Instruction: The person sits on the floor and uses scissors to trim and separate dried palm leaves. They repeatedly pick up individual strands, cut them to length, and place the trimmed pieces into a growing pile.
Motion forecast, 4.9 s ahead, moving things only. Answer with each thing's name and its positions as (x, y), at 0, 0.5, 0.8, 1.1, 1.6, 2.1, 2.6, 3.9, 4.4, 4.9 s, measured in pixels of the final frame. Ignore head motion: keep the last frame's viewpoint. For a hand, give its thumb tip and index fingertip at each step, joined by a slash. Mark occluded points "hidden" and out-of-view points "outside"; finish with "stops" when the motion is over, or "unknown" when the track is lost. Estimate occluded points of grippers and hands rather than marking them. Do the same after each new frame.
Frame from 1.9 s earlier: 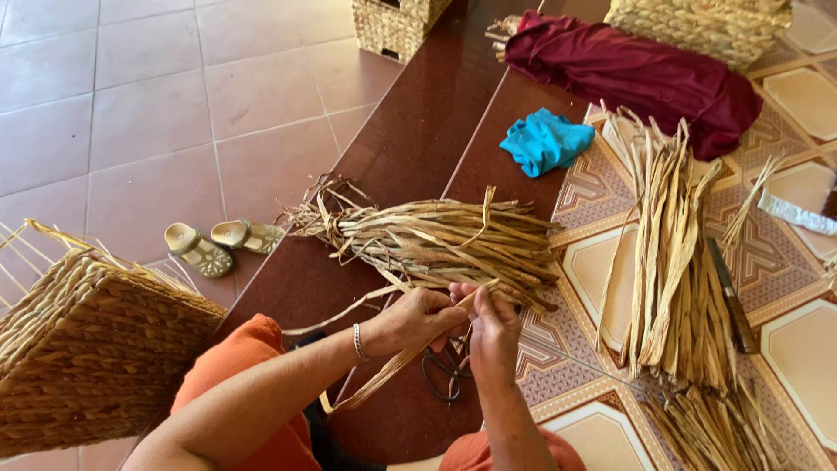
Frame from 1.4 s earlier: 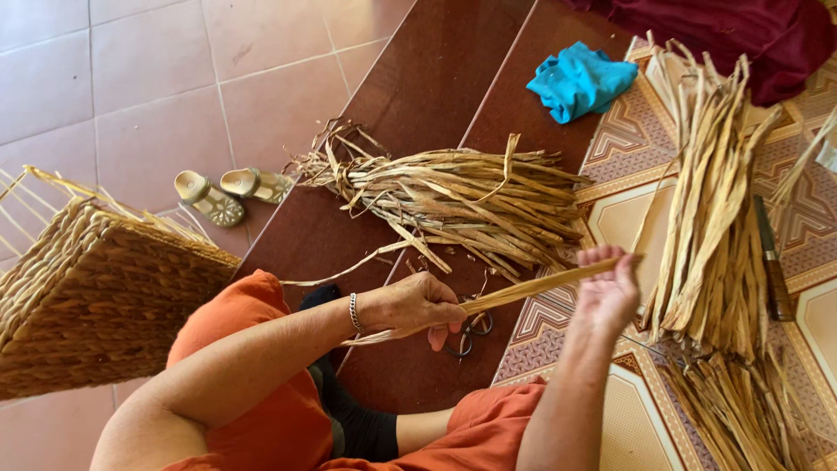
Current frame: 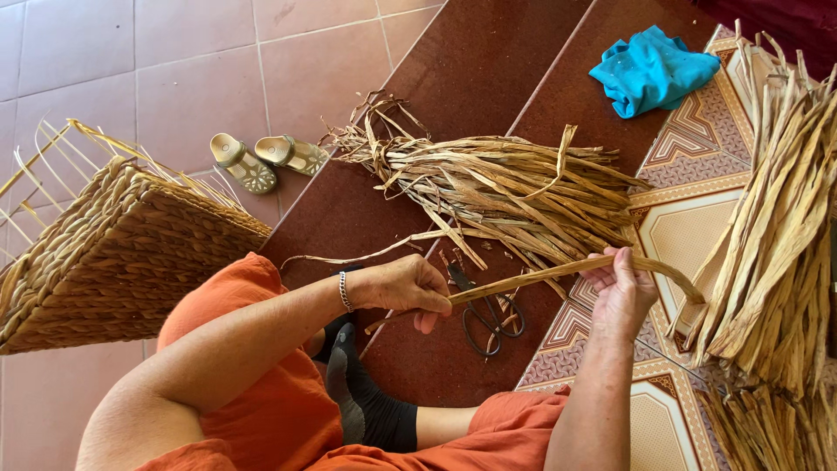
black metal scissors: (485, 311) (479, 311) (473, 299) (475, 301) (498, 296) (490, 292) (550, 293) (618, 293) outside (654, 287)
pale dried palm strand: (549, 273) (544, 258) (543, 250) (532, 257) (526, 263) (524, 263) (508, 281) (469, 318) stops
tan dried palm strand: hidden hidden hidden hidden hidden hidden hidden (540, 243) (748, 282) (549, 213)
left hand: (448, 305)/(444, 314) (438, 233)/(455, 251) (440, 221)/(452, 224) (440, 213)/(446, 218) (448, 242)/(446, 247) (448, 245)/(445, 251) (422, 251)/(423, 257) (391, 284)/(386, 268) (438, 288)/(441, 274) (487, 215)/(492, 191)
right hand: (627, 247)/(613, 249) (488, 314)/(498, 305) (500, 316)/(491, 297) (484, 320)/(489, 302) (485, 300)/(484, 252) (471, 297)/(479, 261) (524, 294)/(527, 276) (603, 280)/(622, 269) outside (638, 270)/(663, 263)

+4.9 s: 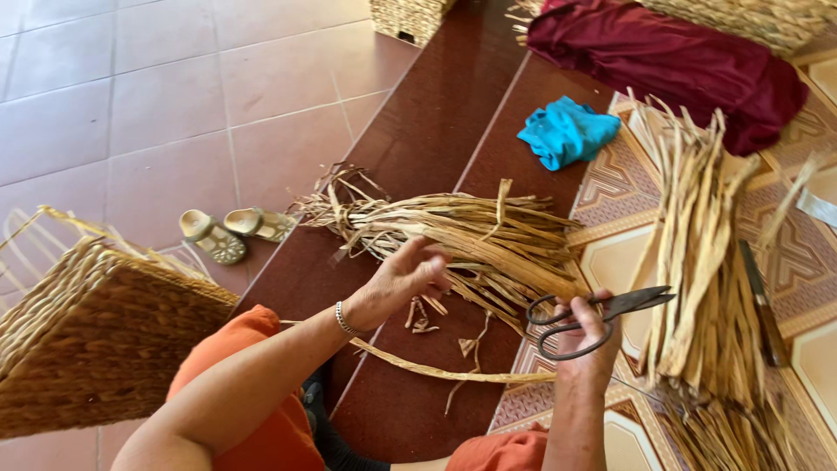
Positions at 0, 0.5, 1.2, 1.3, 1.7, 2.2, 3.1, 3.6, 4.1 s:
black metal scissors: (595, 315) (495, 309) (467, 340) (471, 327) (496, 327) (512, 321) (512, 331) stops
tan dried palm strand: (497, 258) (401, 228) (362, 226) (378, 228) (413, 279) (409, 259) (381, 235) (434, 289) (440, 318)
left hand: (437, 263)/(442, 242) (352, 185)/(357, 182) (366, 197)/(375, 204) (384, 220)/(394, 226) (417, 285)/(415, 289) (408, 273)/(414, 277) (315, 198)/(326, 204) (398, 281)/(390, 280) (455, 319)/(448, 326)
right hand: (579, 301)/(600, 293) (487, 317)/(495, 298) (460, 342)/(464, 328) (466, 325)/(462, 308) (488, 313)/(475, 291) (499, 303)/(490, 300) (493, 304)/(485, 271) (515, 298)/(509, 302) (481, 312)/(476, 301)

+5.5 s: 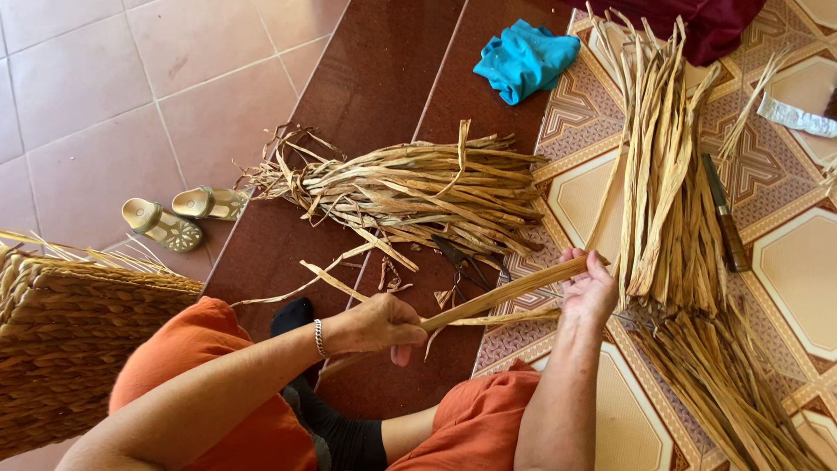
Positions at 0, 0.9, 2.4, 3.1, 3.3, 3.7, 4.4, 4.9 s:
tan dried palm strand: (471, 306) (457, 331) (441, 334) stops
wide brown dried palm strand: hidden hidden (448, 244) (484, 262) (462, 269) (407, 248) (419, 256) (402, 301)
left hand: (422, 337)/(416, 345) (399, 342)/(388, 345) (388, 238)/(398, 229) (426, 292)/(421, 274) (399, 281)/(391, 283) (399, 272)/(398, 232) (413, 271)/(408, 261) (421, 262)/(421, 257)
right hand: (593, 254)/(588, 249) (545, 269)/(548, 271) (459, 268)/(469, 260) (570, 237)/(569, 236) (573, 232)/(566, 234) (486, 239)/(485, 231) (461, 239)/(461, 232) (442, 263)/(444, 243)

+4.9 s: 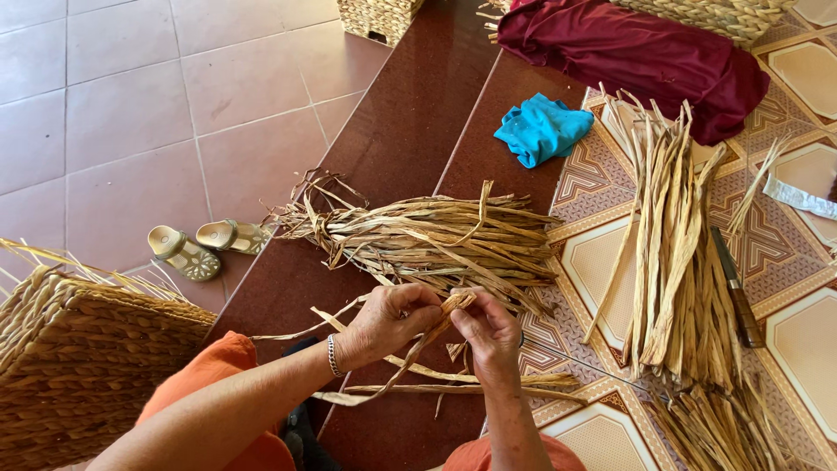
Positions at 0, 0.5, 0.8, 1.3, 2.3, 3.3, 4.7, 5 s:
wide brown dried palm strand: (416, 351) (409, 363) (393, 372) (393, 363) (442, 361) (458, 375) (452, 311) (461, 279)
left hand: (438, 313)/(438, 308) (443, 324)/(438, 317) (438, 318)/(437, 314) (449, 318)/(445, 325) (457, 359)/(450, 380) (395, 404)/(383, 415) (411, 345)/(421, 346) (398, 301)/(413, 300)
right hand: (457, 315)/(460, 296) (456, 311)/(463, 305) (450, 314)/(450, 300) (456, 315)/(451, 294) (526, 285)/(511, 287) (629, 317)/(617, 310) (472, 295)/(466, 296) (495, 322)/(497, 319)

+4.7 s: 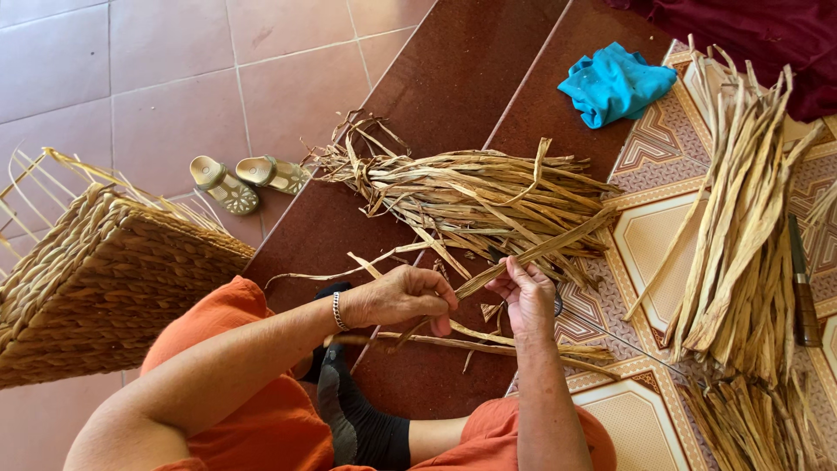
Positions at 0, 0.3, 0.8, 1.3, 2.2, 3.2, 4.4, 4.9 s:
black metal scissors: (523, 288) (523, 288) (518, 294) (515, 284) (557, 299) (537, 302) stops
wide brown dried palm strand: (490, 275) (510, 243) (486, 232) (471, 230) (468, 229) (503, 249) hidden (546, 281)
left hand: (447, 305)/(457, 306) (440, 258)/(454, 260) (435, 211)/(446, 205) (437, 218)/(438, 217) (412, 192)/(413, 189) (414, 235)/(414, 240) (469, 291)/(461, 303) (424, 318)/(434, 313)
right hand: (512, 260)/(505, 260) (529, 290)/(532, 286) (527, 305)/(534, 285) (509, 296)/(501, 251) (530, 300)/(546, 271) (566, 242)/(559, 246) (567, 196)/(555, 197) (634, 248)/(628, 249)

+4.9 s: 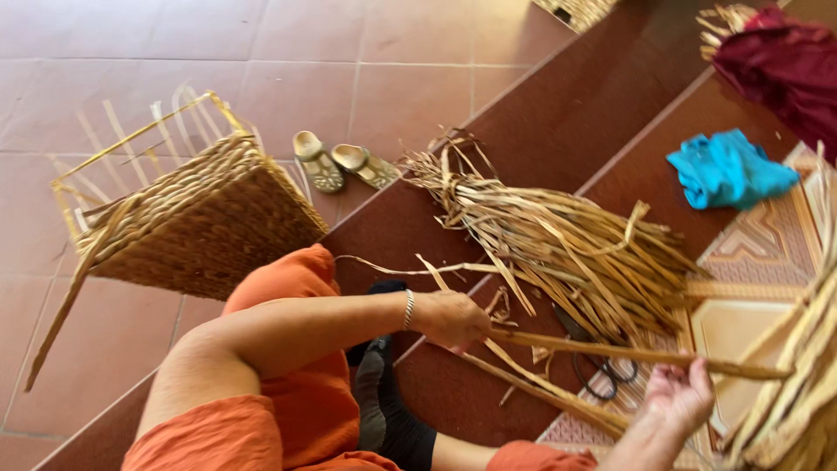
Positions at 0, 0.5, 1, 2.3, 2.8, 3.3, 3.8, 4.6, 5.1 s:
pale dried palm strand: (536, 379) (536, 379) (536, 379) outside hidden hidden hidden hidden hidden
tan dried palm strand: (530, 389) (530, 389) (530, 389) outside hidden hidden hidden hidden hidden
wide brown dried palm strand: (608, 351) (558, 368) (518, 385) outside outside hidden hidden hidden hidden
thin pale dried palm strand: hidden hidden hidden hidden hidden (598, 306) (589, 294) (573, 295) (583, 336)
left hand: (475, 346)/(485, 345) (426, 303)/(422, 303) (413, 325)/(418, 314) (415, 256)/(409, 245) (431, 278)/(425, 268) (462, 281)/(457, 276) (475, 293)/(463, 288) (544, 279)/(583, 243) (508, 334)/(552, 332)
right hand: (712, 348)/(704, 346) (721, 427)/(718, 430) (642, 453)/(660, 465) outside (780, 450)/(803, 464) (617, 336)/(628, 334) (628, 355)/(635, 356) (580, 343)/(592, 332) (591, 339)/(597, 341)

